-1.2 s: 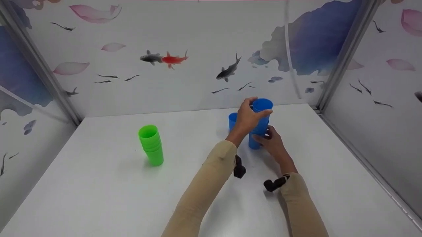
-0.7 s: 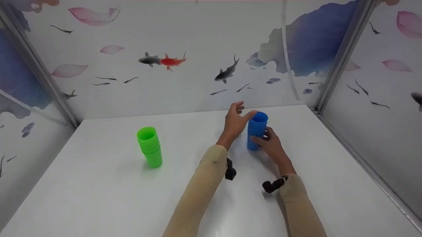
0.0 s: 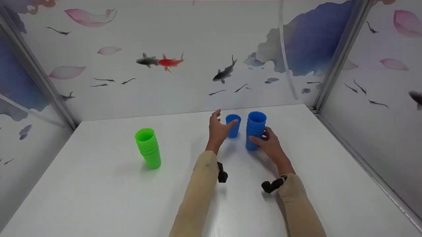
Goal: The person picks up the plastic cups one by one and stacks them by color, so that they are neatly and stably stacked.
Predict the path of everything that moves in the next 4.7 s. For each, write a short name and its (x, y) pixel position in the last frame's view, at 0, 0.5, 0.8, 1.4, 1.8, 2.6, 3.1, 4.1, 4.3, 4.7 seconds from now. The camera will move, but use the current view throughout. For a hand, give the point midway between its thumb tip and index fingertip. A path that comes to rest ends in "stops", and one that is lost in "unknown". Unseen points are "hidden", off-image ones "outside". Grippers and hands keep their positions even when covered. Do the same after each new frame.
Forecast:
blue plastic cup: (233, 126) (233, 126) (233, 126) (233, 125) (234, 125) (236, 126) (232, 124) (247, 109) (251, 108) (255, 105)
left hand: (231, 115) (234, 121) (233, 122) (235, 122) (235, 121) (238, 120) (235, 118) (250, 102) (254, 100) (257, 96)

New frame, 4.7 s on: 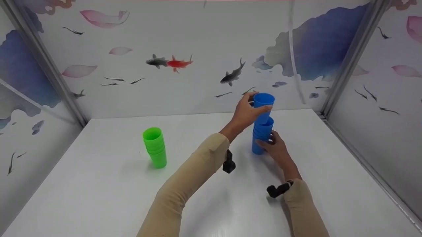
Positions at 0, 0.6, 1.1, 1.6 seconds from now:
blue plastic cup: (262, 108) (264, 114) (264, 123) (264, 123)
left hand: (265, 99) (267, 108) (263, 115) (251, 116)

